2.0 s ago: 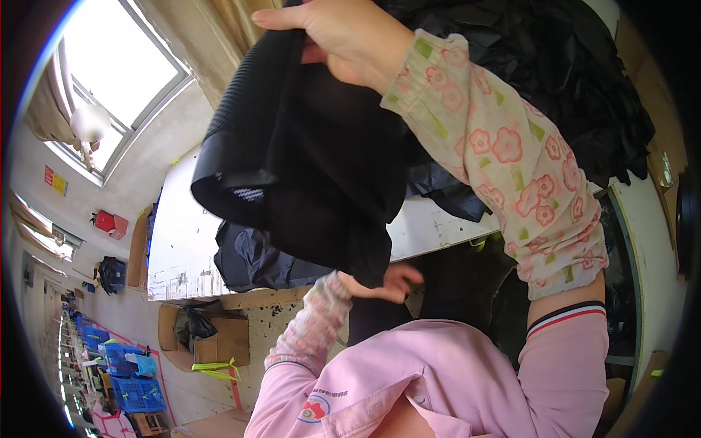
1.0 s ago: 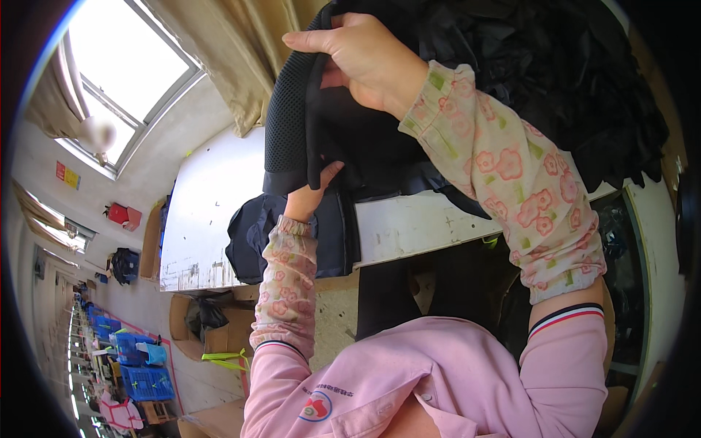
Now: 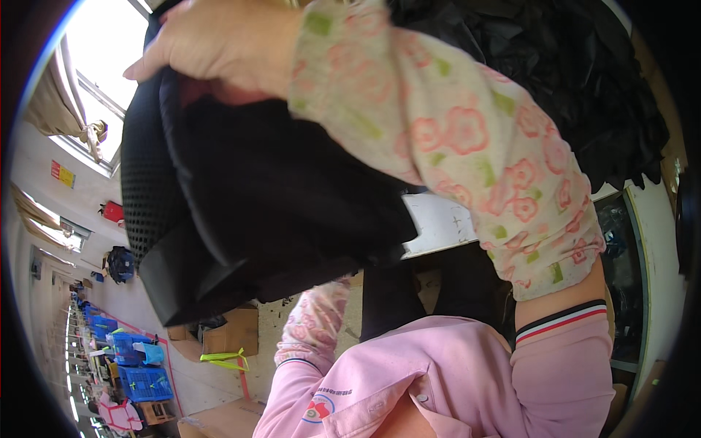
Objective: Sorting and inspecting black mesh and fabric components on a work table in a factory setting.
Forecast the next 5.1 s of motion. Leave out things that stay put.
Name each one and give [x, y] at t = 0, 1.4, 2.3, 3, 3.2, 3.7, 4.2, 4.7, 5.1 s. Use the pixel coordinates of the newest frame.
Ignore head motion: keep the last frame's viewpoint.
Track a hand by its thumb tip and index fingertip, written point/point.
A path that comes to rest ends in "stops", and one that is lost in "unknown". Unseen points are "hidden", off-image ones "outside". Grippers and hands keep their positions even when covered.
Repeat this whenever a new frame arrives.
black fabric and mesh panel: [263, 203] [405, 98] [466, 206] [442, 196] [436, 210] [407, 191] [443, 151] [397, 179] [407, 197]
left hand: [314, 221]/[323, 207] [403, 89]/[382, 47] [421, 225]/[440, 218] [413, 183]/[388, 152] [432, 193]/[417, 161] [351, 149]/[363, 132] [375, 275]/[392, 239] [398, 207]/[427, 212] [284, 210]/[301, 202]
right hand: [142, 68]/[160, 57] [410, 79]/[414, 61] [453, 129]/[446, 119] [441, 158]/[451, 144] [432, 174]/[440, 157] [435, 188]/[446, 145] [464, 69]/[465, 73] [431, 141]/[447, 132] [499, 129]/[491, 129]

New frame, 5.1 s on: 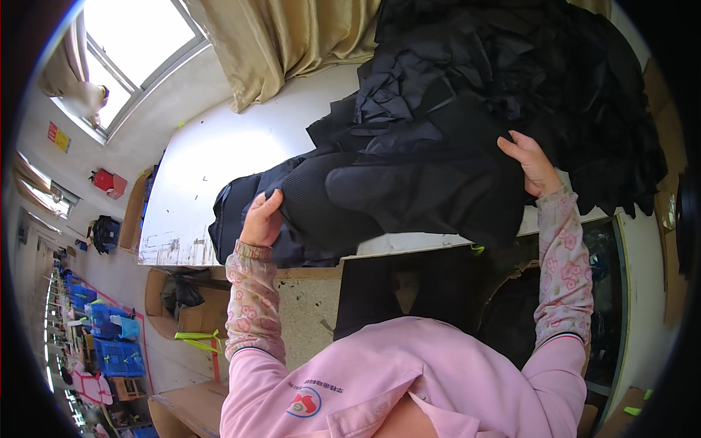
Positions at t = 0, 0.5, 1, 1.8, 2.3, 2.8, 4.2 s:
black fabric and mesh panel: [400, 192] [267, 184] [288, 208] [283, 209] stops
black fabric and mesh panel: hidden [385, 103] [385, 103] [385, 103] [383, 95] [417, 132] [475, 182]
left hand: [275, 190]/[292, 185] [184, 172]/[175, 161] [334, 246]/[325, 212] unknown
right hand: [499, 139]/[491, 138] [349, 166]/[362, 146] [336, 164]/[345, 169] [339, 126]/[348, 130] [379, 125]/[383, 118] [487, 108]/[484, 106] [491, 189]/[473, 185]

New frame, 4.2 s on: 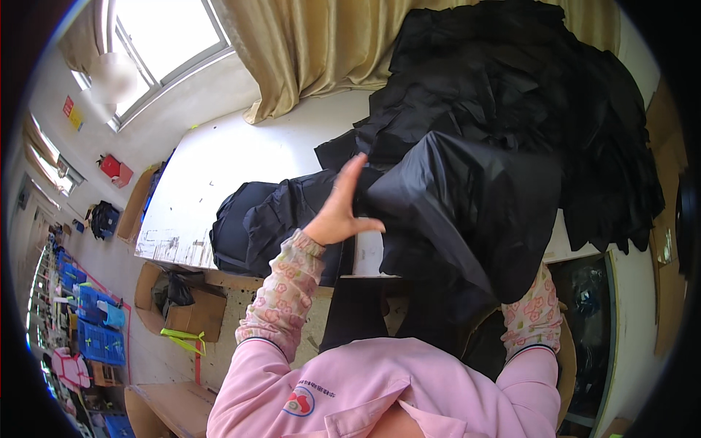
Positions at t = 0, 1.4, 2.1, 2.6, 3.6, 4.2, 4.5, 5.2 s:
black fabric and mesh panel: [466, 214] [423, 271] [431, 266] [403, 254] [436, 171] [391, 223] [401, 224] [434, 186]
left hand: [382, 224]/[363, 158] [409, 261]/[416, 227] [388, 257]/[419, 232] [384, 190]/[393, 195] [356, 270]/[377, 247] [390, 226]/[421, 225] [303, 207]/[324, 199] [298, 187]/[306, 183]
right hand: [482, 221]/[465, 216] [445, 260]/[433, 242] [466, 217]/[466, 209] [443, 227]/[449, 213] [526, 98]/[508, 98] [453, 190]/[461, 183] [499, 182]/[501, 187] [530, 125]/[508, 104]

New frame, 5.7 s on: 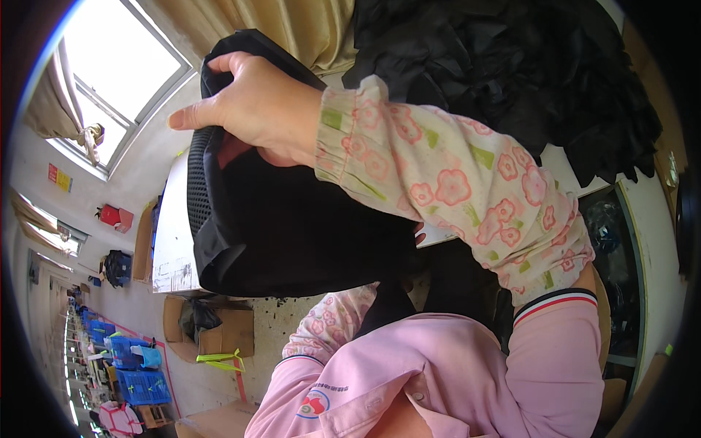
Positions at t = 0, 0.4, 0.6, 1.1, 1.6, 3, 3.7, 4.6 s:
black fabric and mesh panel: [296, 219] [295, 161] [270, 197] [282, 226] stops
black fabric and mesh panel: [393, 101] [393, 101] [393, 101] [393, 101] [393, 101] [393, 101] [395, 104] [388, 166]
left hand: [385, 224]/[387, 224] [237, 215]/[245, 207] [205, 224]/[199, 218] [337, 240]/[320, 212] unknown
right hand: [174, 123]/[215, 72] [237, 51]/[242, 32] [322, 180]/[321, 148] [349, 184]/[355, 183] [326, 160]/[328, 160] [336, 148]/[340, 146] [428, 128]/[426, 130] [413, 179]/[414, 162]

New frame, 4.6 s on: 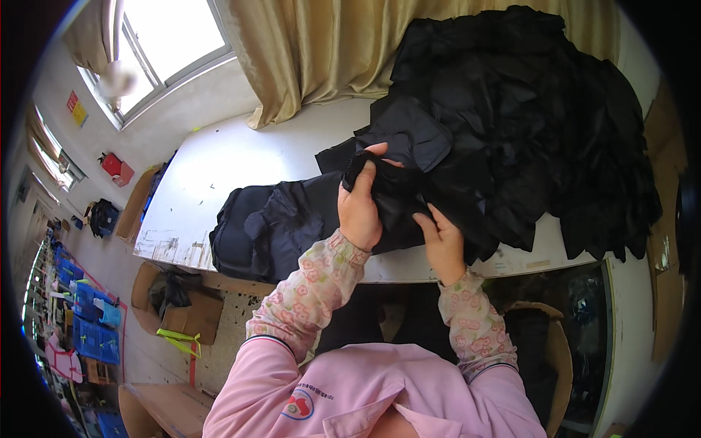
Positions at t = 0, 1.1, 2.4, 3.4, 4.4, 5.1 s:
black fabric and mesh panel: [400, 203] [404, 253] [391, 208] [284, 241] [332, 131] [291, 227]
left hand: [372, 165]/[385, 149] [390, 186]/[399, 195] [379, 215]/[407, 212] [313, 243]/[326, 240] [303, 235]/[302, 221] [303, 229]/[293, 201]
right hand: [416, 219]/[420, 204] [423, 234]/[426, 216] [428, 198]/[438, 199] [221, 114]/[264, 79] [325, 1]/[312, 18] [341, 232]/[357, 221]

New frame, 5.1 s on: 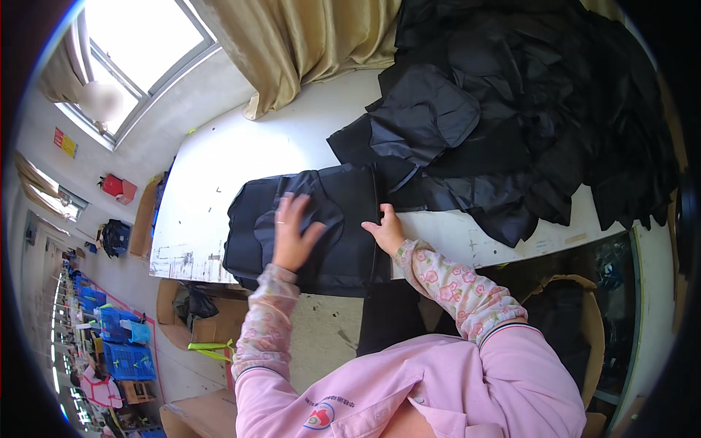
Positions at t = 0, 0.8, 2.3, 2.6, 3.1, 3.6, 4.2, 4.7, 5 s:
black fabric and mesh panel: [309, 228] [291, 230] stops
black fabric and mesh panel: [425, 113] [425, 113] [440, 223] [436, 208] [456, 218] [458, 239] [476, 255] [467, 261] [445, 254]
left hand: [323, 229]/[306, 200] [356, 256]/[341, 226] [395, 175]/[393, 145] [415, 199]/[417, 170] [456, 218]/[448, 180] [439, 207]/[448, 200] [439, 240]/[448, 214] [436, 198]/[449, 199] [376, 166]/[394, 180]
right hand: [364, 223]/[379, 208] [355, 125]/[359, 130] [555, 169]/[549, 157] [431, 240]/[435, 220] [494, 187]/[473, 168] [505, 219]/[498, 200] [553, 154]/[551, 136] [475, 223]/[481, 205] [482, 238]/[493, 216]

